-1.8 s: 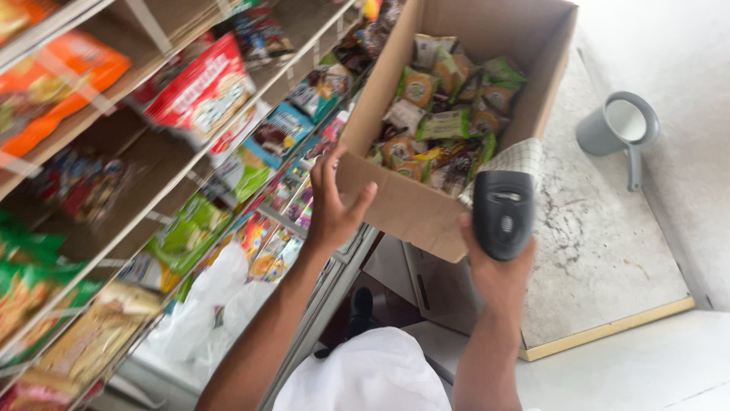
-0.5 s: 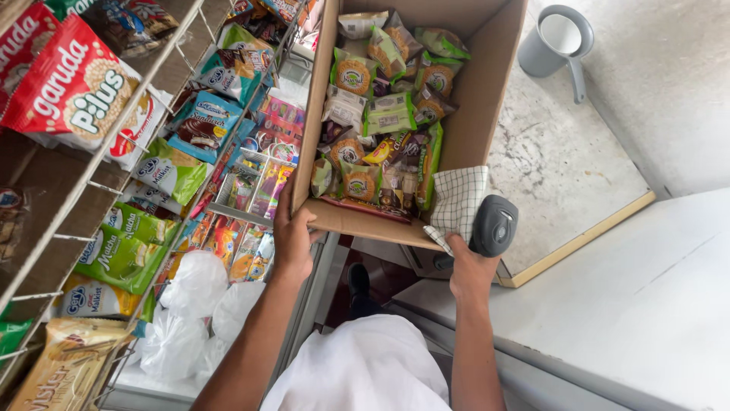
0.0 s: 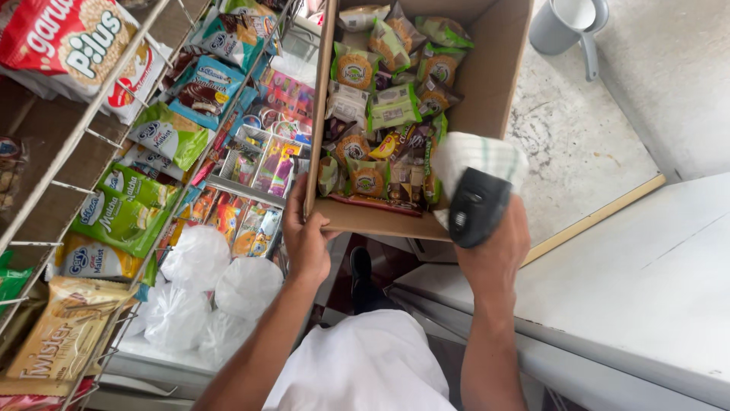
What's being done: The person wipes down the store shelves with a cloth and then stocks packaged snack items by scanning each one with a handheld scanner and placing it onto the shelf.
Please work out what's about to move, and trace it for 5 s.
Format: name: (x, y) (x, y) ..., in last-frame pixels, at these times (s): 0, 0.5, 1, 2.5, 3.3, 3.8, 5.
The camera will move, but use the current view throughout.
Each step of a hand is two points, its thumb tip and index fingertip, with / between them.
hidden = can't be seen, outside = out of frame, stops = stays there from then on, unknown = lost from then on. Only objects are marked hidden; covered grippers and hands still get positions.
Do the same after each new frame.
open cardboard box of snacks: (408, 118) (409, 122) (393, 124) (300, 243) (257, 374) outside outside
black handheld barcode scanner: (477, 208) (278, 393) stops
white and green checked cloth: (479, 162) (375, 186) stops
left hand: (324, 217)/(305, 176) (323, 227)/(306, 180) (316, 211)/(309, 162) outside/(203, 374) outside outside outside
right hand: (457, 213)/(481, 195) (424, 213)/(447, 195) (459, 232)/(458, 206) (391, 358)/(379, 336) outside outside outside

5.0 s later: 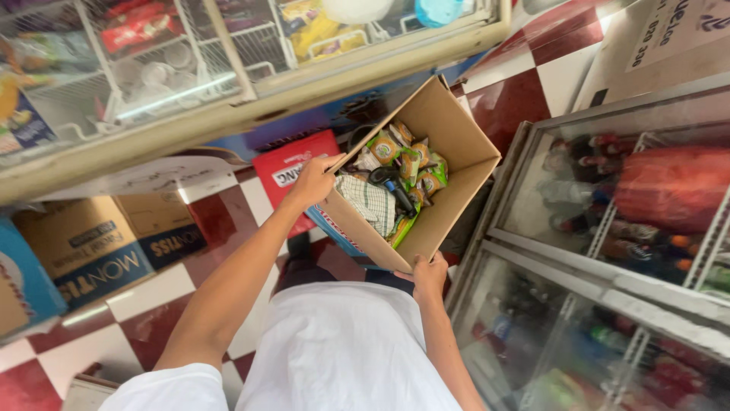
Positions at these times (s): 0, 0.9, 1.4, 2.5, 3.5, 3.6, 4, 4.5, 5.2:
open cardboard box of snacks: (408, 177) (326, 172) (316, 168) stops
white and green checked cloth: (367, 202) (367, 202) (249, 175) (301, 188) (372, 153) (387, 146) (417, 137) (445, 74) outside
left hand: (326, 178)/(346, 153) (262, 216)/(257, 202) (258, 212)/(253, 191) (287, 203)/(286, 200) (389, 176)/(376, 158) (403, 160)/(388, 144) (392, 146)/(389, 147) (437, 75)/(440, 71) outside
right hand: (419, 255)/(416, 244) (288, 235)/(290, 235) (292, 224)/(302, 235) (309, 176)/(314, 176) (359, 155)/(361, 149) (376, 143)/(378, 138) (429, 93)/(426, 84) (462, 68)/(452, 29) outside

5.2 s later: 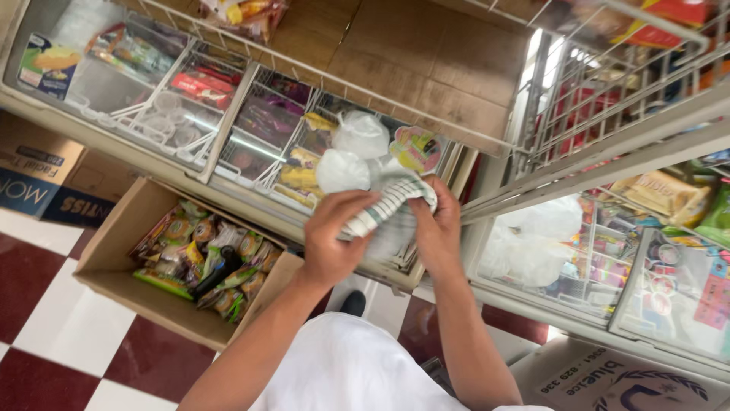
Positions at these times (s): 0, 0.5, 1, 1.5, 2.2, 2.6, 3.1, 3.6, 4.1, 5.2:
white and green checked cloth: (388, 205) (578, 79) (546, 35) (492, 19) (636, 40) (486, 4) outside outside outside outside
left hand: (369, 223)/(372, 196) (414, 91)/(430, 34) (418, 39)/outside (414, 49)/outside (444, 48)/outside (417, 51)/outside (286, 4)/outside outside outside outside
right hand: (398, 197)/(406, 191) (571, 106)/(601, 78) (494, 96)/(510, 19) (465, 74)/(460, 0) (557, 93)/(609, 29) (446, 72)/outside (315, 67)/outside outside outside outside

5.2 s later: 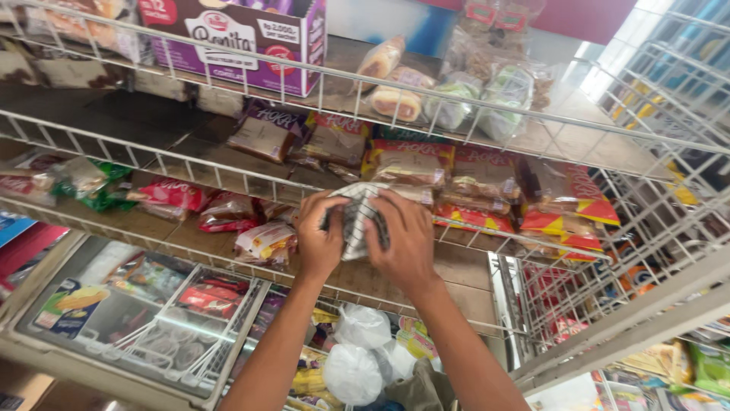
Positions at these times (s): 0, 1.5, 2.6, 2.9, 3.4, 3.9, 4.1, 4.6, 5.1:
white and green checked cloth: (356, 215) (161, 170) (273, 264) (248, 275) (307, 290) (356, 293) (340, 298) (411, 308) (448, 331)
left hand: (339, 206)/(343, 198) (143, 163)/(124, 145) (263, 275)/(248, 259) (243, 282)/(228, 269) (308, 299)/(305, 280) (370, 301)/(366, 297) (345, 305)/(341, 306) (410, 306)/(402, 308) (433, 317)/(432, 299)
right hand: (369, 219)/(375, 199) (264, 176)/(270, 171) (322, 280)/(321, 274) (323, 295)/(322, 276) (393, 312)/(394, 293) (413, 321)/(412, 300) (417, 322)/(416, 300) (441, 323)/(440, 303) (470, 333)/(464, 313)

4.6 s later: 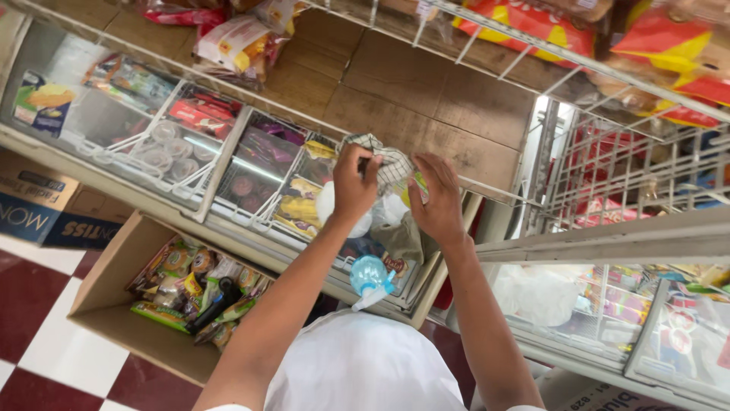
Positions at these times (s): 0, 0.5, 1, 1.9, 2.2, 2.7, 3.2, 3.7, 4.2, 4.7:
white and green checked cloth: (380, 160) (421, 190) (445, 196) (506, 197) (469, 198) (525, 208) outside outside outside outside
left hand: (379, 157)/(369, 159) (405, 172)/(406, 151) (418, 190)/(432, 156) (441, 183)/(455, 168) (433, 175)/(452, 169) (492, 221)/(505, 182) (694, 111)/outside outside outside outside
right hand: (412, 182)/(414, 157) (449, 194)/(444, 171) (476, 181)/(477, 169) (505, 206)/(519, 195) (447, 211)/(457, 196) (531, 207)/(557, 196) outside outside unknown

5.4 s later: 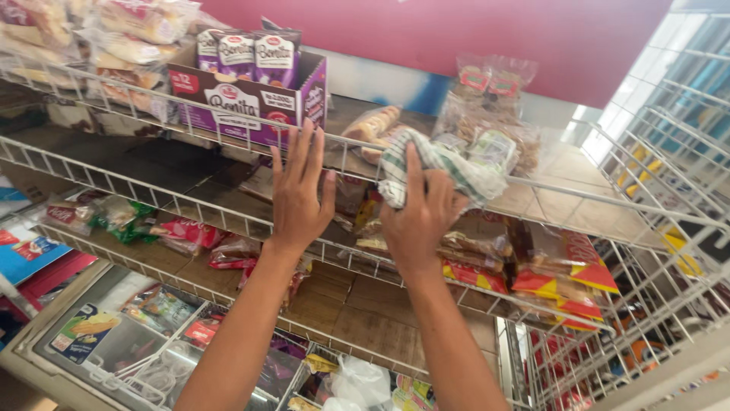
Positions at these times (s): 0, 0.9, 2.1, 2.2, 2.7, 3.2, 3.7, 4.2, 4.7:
white and green checked cloth: (439, 169) (314, 154) (405, 188) (460, 203) (579, 257) (503, 351) outside outside outside
left hand: (328, 170)/(316, 132) (277, 189)/(232, 138) (359, 222)/(354, 173) (376, 224)/(376, 177) (471, 264)/(485, 219) (469, 371)/(484, 334) outside outside outside
right hand: (395, 191)/(411, 149) (283, 160)/(272, 130) (407, 215)/(394, 179) (441, 227)/(449, 195) (591, 262)/(632, 238) (510, 346)/(520, 336) outside/(341, 409) outside outside

